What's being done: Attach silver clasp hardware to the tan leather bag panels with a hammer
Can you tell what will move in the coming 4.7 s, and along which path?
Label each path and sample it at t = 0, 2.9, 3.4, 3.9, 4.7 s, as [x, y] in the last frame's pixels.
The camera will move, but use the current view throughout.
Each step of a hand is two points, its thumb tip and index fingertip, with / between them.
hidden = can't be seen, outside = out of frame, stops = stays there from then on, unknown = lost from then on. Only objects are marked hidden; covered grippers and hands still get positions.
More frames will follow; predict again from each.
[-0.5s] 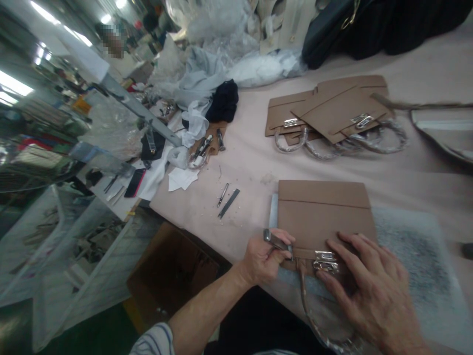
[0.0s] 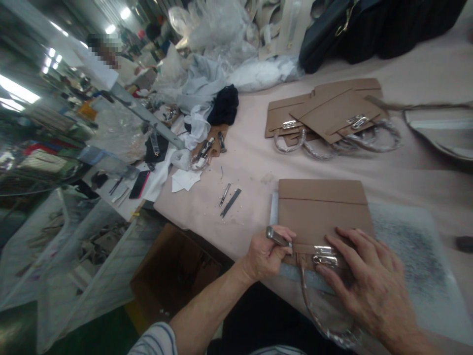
red-handled claw hammer: [466, 245] hidden hidden outside outside
silver pronged punch tool: [279, 238] [299, 233] [299, 241] [295, 244] [285, 251]
left hand: [292, 248]/[291, 243] [297, 250]/[298, 249] [296, 250]/[297, 249] [299, 256]/[302, 249] [297, 256]/[296, 247]

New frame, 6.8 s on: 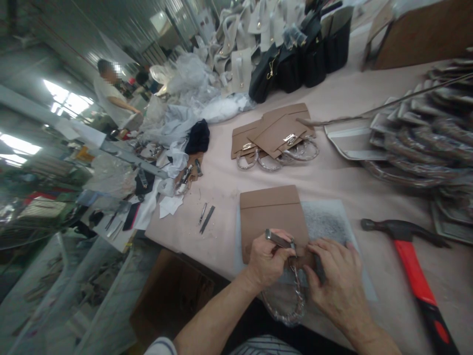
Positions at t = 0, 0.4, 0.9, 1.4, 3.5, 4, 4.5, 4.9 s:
red-handled claw hammer: [414, 271] [414, 271] [414, 271] [414, 271] hidden hidden [406, 266] [401, 269]
silver pronged punch tool: [279, 240] [277, 235] [278, 235] [283, 237] [303, 235] [302, 247] [301, 241] [277, 225]
left hand: [294, 247]/[292, 244] [290, 245]/[291, 241] [294, 245]/[293, 243] [295, 247]/[297, 245] [303, 252]/[301, 255] [304, 253]/[301, 257] [305, 253]/[304, 252] [285, 224]/[291, 229]

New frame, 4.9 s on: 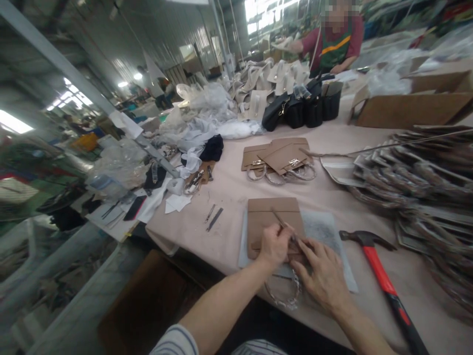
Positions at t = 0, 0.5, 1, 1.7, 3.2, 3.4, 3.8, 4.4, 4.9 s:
tan leather bag panel with handle: [274, 221] [276, 227] [274, 222] [275, 228] stops
silver pronged punch tool: [283, 225] [236, 221] [229, 225] stops
dark flat steel chisel: [214, 219] [214, 219] [214, 219] [214, 219] [214, 215] [215, 211] [248, 225] [259, 243] [259, 242]
left hand: [289, 224]/[293, 229] [230, 228]/[227, 230] [265, 247]/[265, 248] [256, 256]/[261, 256] [219, 214]/[215, 210] [221, 211]/[220, 209] [252, 230]/[250, 222] [265, 248]/[267, 245] [264, 247]/[267, 244]
right hand: [294, 258]/[295, 242] [294, 251]/[292, 252] [297, 254]/[287, 255] [300, 263]/[290, 262] [294, 256]/[285, 250] stops

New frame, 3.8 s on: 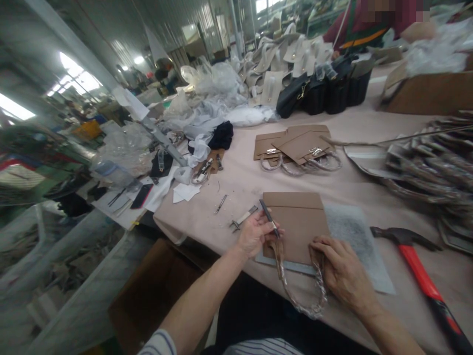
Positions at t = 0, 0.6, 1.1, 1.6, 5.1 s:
dark flat steel chisel: [269, 218] [280, 238] [279, 238] [282, 241] [292, 240]
left hand: [276, 224]/[271, 215] [288, 244]/[290, 240] [288, 242]/[290, 239] [289, 244]/[294, 242] [297, 249]/[297, 245]
right hand: [324, 254]/[311, 247] [324, 255]/[312, 246] [322, 254]/[312, 246] [324, 255]/[311, 247] [373, 264]/[375, 248]

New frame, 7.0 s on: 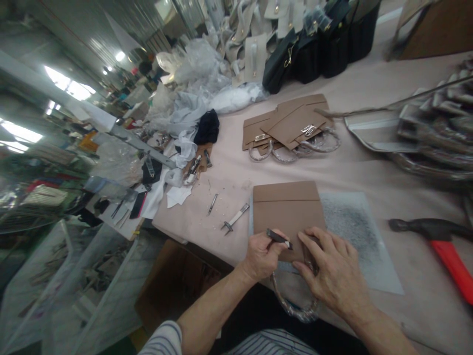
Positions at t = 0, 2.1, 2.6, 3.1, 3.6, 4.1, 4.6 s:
red-handled claw hammer: [452, 266] hidden hidden [437, 266] [437, 272] stops
dark flat steel chisel: [279, 239] [292, 238] [291, 242] [286, 242] [270, 220] [225, 204] [222, 209]
left hand: [286, 241]/[289, 241] [293, 246]/[296, 244] [293, 245]/[295, 244] [295, 246]/[296, 245] [276, 216]/[277, 216] [224, 209]/[227, 206] [238, 221]/[238, 219]

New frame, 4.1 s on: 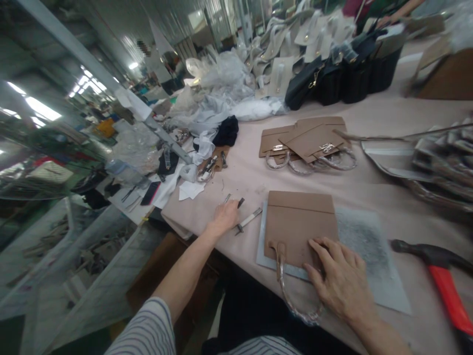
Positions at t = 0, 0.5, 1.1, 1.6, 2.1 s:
silver pronged punch tool: [248, 220] [254, 216] [257, 209] [250, 223] [250, 223]
small slim metal punch: [226, 199] [226, 199] [226, 199] [227, 199] [254, 211]
left hand: [237, 210]/[239, 207] [249, 223]/[249, 221] [262, 219]/[263, 216] [229, 203]/[226, 200] [257, 209]/[256, 210]

